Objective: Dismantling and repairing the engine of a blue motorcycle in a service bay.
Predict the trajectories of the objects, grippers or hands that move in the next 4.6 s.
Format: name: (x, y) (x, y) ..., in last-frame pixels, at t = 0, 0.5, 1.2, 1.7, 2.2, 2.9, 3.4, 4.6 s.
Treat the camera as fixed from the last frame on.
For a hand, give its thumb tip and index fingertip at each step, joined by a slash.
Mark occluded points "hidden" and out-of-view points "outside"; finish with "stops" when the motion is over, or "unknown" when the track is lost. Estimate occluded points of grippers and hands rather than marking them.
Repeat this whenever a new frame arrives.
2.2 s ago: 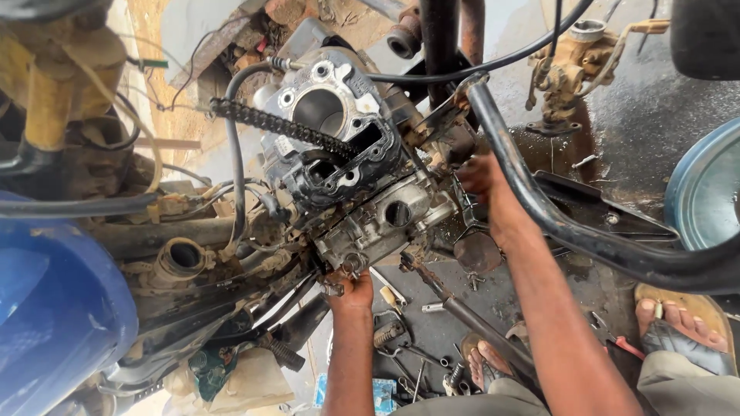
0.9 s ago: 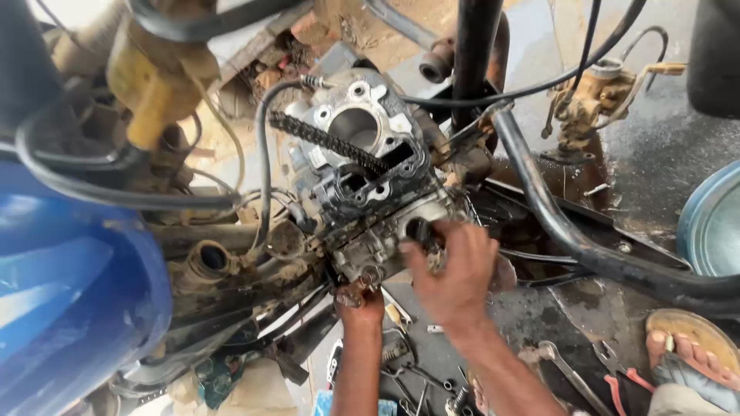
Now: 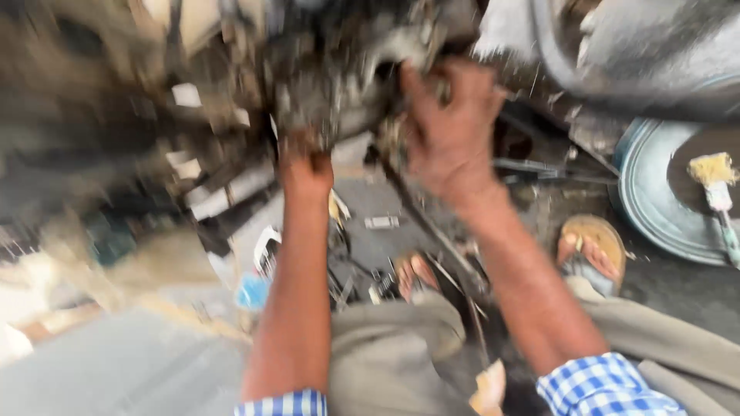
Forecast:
red-handled pliers: hidden hidden hidden (567, 247) (373, 253) (266, 203) (292, 148) (261, 178)
black oil filler cap: (390, 74) (390, 74) (390, 74) (390, 74) (390, 74) (390, 74) (390, 74) (377, 49)
right hand: (411, 113)/(406, 67) (377, 244)/(363, 224) (496, 273)/(516, 262) (532, 242)/(535, 244) (413, 232)/(412, 194) (364, 144)/(329, 142) (372, 111)/(344, 146) (414, 143)/(403, 108)

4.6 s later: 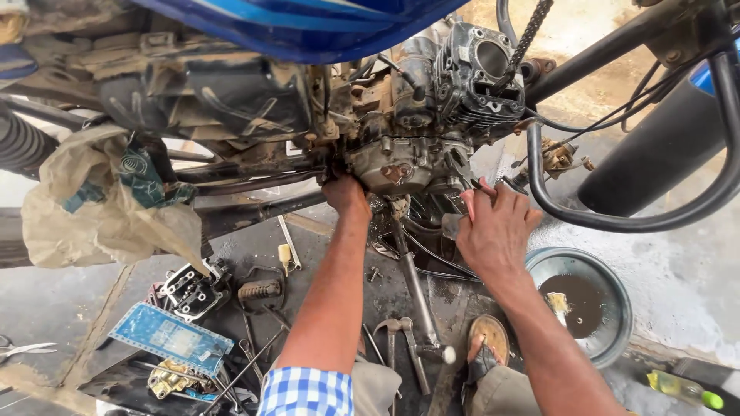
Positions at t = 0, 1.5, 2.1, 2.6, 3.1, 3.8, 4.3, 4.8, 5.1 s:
red-handled pliers: (469, 188) (436, 378) stops
right hand: (468, 217)/(472, 194) (474, 234)/(483, 246) (469, 162)/(459, 152) (451, 166)/(458, 149) (452, 169)/(449, 152) (440, 163)/(455, 149) (446, 171)/(450, 157) (443, 168)/(456, 151) (444, 170)/(455, 147)

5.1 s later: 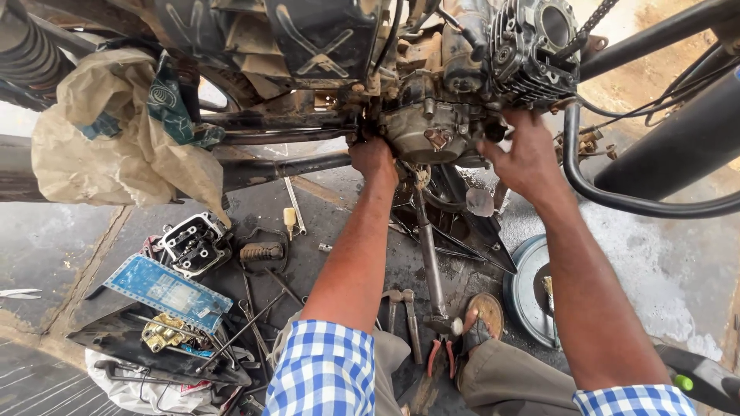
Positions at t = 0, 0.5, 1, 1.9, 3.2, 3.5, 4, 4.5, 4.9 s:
black oil filler cap: (495, 133) (531, 163) hidden hidden hidden hidden hidden hidden hidden
grey metal engine side cover: (436, 133) (436, 133) (436, 133) (422, 156) (424, 153) (404, 155) (423, 141) (431, 127) (435, 121)
left hand: (366, 124)/(370, 131) (368, 129)/(366, 127) (369, 128)/(367, 127) (347, 157)/(346, 157) (347, 148)/(349, 146) (343, 149)/(349, 147) (346, 136)/(353, 132) (365, 143)/(367, 141) (387, 159)/(368, 120)
right hand: (486, 143)/(500, 120) (533, 162)/(535, 150) (451, 293)/(455, 296) (516, 140)/(503, 135) (531, 144)/(522, 149) (530, 139)/(511, 139) (500, 130)/(484, 139) (510, 112)/(474, 121) (502, 126)/(484, 120)

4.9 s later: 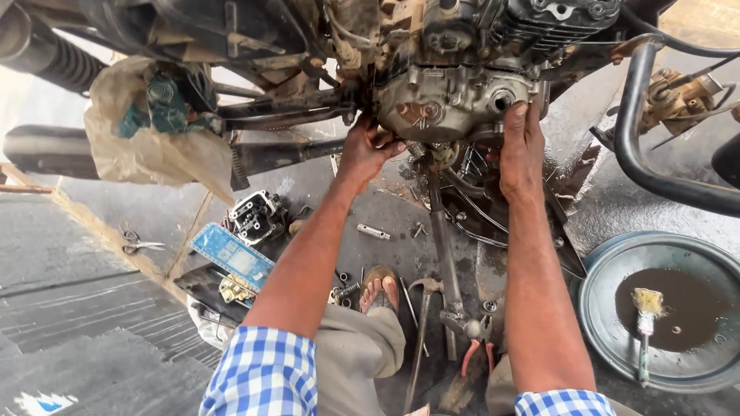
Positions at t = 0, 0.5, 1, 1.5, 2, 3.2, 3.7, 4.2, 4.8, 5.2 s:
grey metal engine side cover: (454, 104) (455, 106) (459, 119) (456, 122) (457, 125) (464, 123) (465, 121) (452, 120) (451, 118) (431, 114)
left hand: (402, 149)/(384, 108) (403, 148)/(386, 118) (402, 153)/(378, 109) (400, 155)/(381, 119) (399, 159)/(378, 117) (402, 154)/(388, 123) (404, 153)/(378, 122) (402, 158)/(374, 100) stops
right hand: (521, 107)/(523, 97) (508, 115)/(534, 98) (524, 123)/(520, 126) (524, 121)/(518, 134) (534, 121)/(515, 135) (541, 119)/(528, 127) (546, 118)/(538, 129) (535, 119)/(525, 127) (535, 120)/(533, 119) (427, 133)/(453, 106)

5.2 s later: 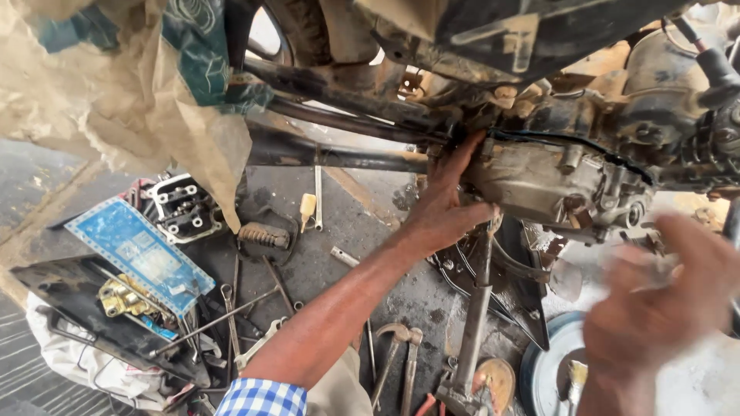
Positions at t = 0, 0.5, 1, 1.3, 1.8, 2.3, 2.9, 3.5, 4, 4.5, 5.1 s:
grey metal engine side cover: (560, 185) (518, 177) (532, 188) (532, 188) (520, 186) (523, 191) (512, 184) (501, 178) (493, 176) (486, 174) (537, 185)
left hand: (494, 217)/(478, 133) (497, 203)/(493, 137) (501, 205)/(495, 131) (496, 209)/(500, 130) (504, 206)/(491, 130) (527, 199)/(507, 139) (520, 206)/(490, 134) (456, 179)/(452, 138) (453, 180)/(455, 141) (457, 178)/(458, 145) (456, 188)/(452, 173)
right hand: (637, 239)/(659, 211) (520, 182)/(518, 149) (549, 180)/(528, 128) (547, 180)/(529, 130) (530, 173)/(523, 130) (494, 157)/(530, 144) (500, 155)/(533, 147) (523, 168)/(508, 138) (505, 164)/(502, 139) (502, 165)/(509, 141) (664, 251)/(673, 240)

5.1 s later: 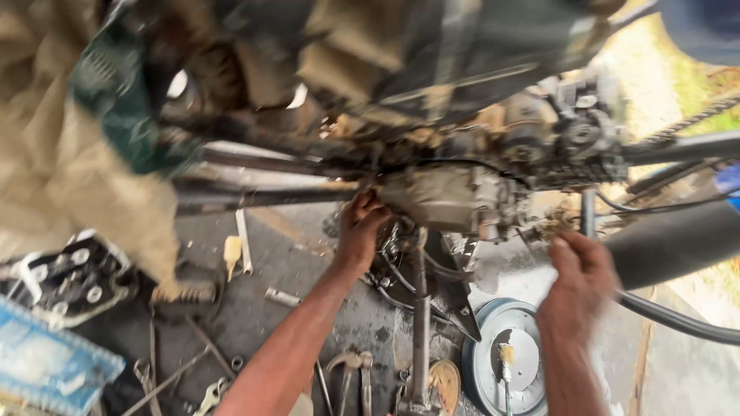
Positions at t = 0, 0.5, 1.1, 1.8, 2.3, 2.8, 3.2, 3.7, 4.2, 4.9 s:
grey metal engine side cover: (453, 200) (461, 204) (461, 200) (467, 199) (465, 200) (469, 201) (470, 197) (468, 205) (451, 209) (469, 201)
left hand: (386, 212)/(380, 199) (389, 215)/(387, 204) (380, 199)/(377, 187) (391, 207)/(384, 176) (415, 216)/(392, 172) (421, 214)/(396, 166) (429, 218)/(407, 166) (425, 194)/(405, 173) (379, 212)/(370, 210) (382, 195)/(393, 192)
right hand: (557, 241)/(560, 231) (542, 220)/(512, 207) (532, 207)/(502, 203) (542, 206)/(514, 199) (539, 205)/(508, 201) (535, 209)/(506, 206) (537, 206)/(507, 200) (531, 212)/(505, 208) (519, 217)/(496, 221) (541, 207)/(511, 202)

